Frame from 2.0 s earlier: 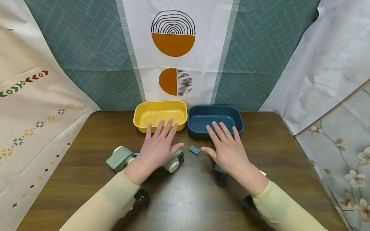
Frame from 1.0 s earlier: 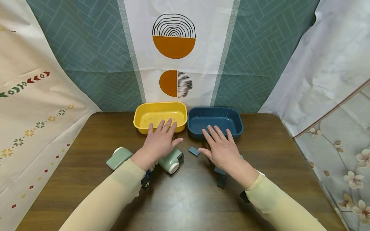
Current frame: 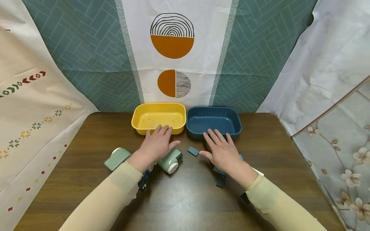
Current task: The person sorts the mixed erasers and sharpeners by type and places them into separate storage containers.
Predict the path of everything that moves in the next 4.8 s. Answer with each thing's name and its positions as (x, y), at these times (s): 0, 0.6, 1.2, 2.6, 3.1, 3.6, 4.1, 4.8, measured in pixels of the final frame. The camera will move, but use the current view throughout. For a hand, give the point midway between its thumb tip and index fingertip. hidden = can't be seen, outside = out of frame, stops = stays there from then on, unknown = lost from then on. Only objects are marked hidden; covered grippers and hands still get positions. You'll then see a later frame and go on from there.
right hand: (200, 143) (201, 144) (189, 138) unknown

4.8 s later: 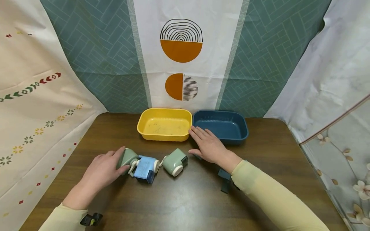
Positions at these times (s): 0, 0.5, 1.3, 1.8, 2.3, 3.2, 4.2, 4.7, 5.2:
green crank pencil sharpener: (127, 160) (126, 160) (129, 137) (137, 127) (146, 119) (153, 119) stops
left hand: (124, 158) (122, 159) (125, 136) (133, 125) (141, 117) (149, 116) (152, 119) stops

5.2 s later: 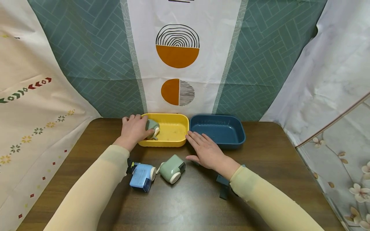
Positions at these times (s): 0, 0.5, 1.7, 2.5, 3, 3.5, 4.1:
left hand: (148, 126) (147, 124) (139, 135) (138, 150) (140, 158) (143, 167) (144, 173)

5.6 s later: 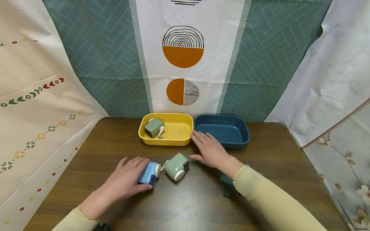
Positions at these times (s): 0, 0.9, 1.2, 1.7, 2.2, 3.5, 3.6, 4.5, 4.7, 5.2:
blue crank pencil sharpener: (147, 174) (148, 173) (146, 172) (145, 159) (146, 142) (163, 125) (162, 126) (165, 130) (168, 132) (170, 133)
left hand: (149, 174) (150, 173) (150, 172) (148, 159) (149, 142) (164, 126) (164, 127) (166, 130) (166, 131) (163, 132)

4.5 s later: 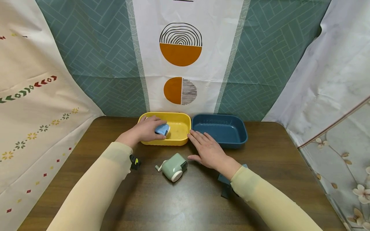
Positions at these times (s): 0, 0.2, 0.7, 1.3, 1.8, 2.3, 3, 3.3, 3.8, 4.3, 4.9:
left hand: (164, 130) (163, 131) (160, 132) (160, 133) (161, 140) (166, 152) (172, 163) (174, 166) (175, 168) stops

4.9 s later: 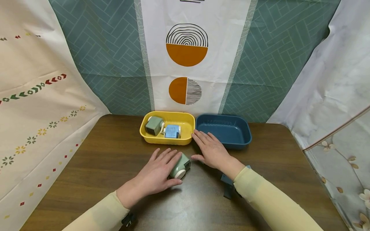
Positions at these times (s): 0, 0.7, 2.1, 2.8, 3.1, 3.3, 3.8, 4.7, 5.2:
green crank pencil sharpener: (178, 166) (178, 166) (177, 166) (175, 159) (174, 153) (173, 146) (170, 135) (170, 120) (170, 117)
left hand: (180, 168) (180, 166) (179, 166) (177, 159) (175, 152) (174, 147) (171, 134) (171, 119) (171, 116)

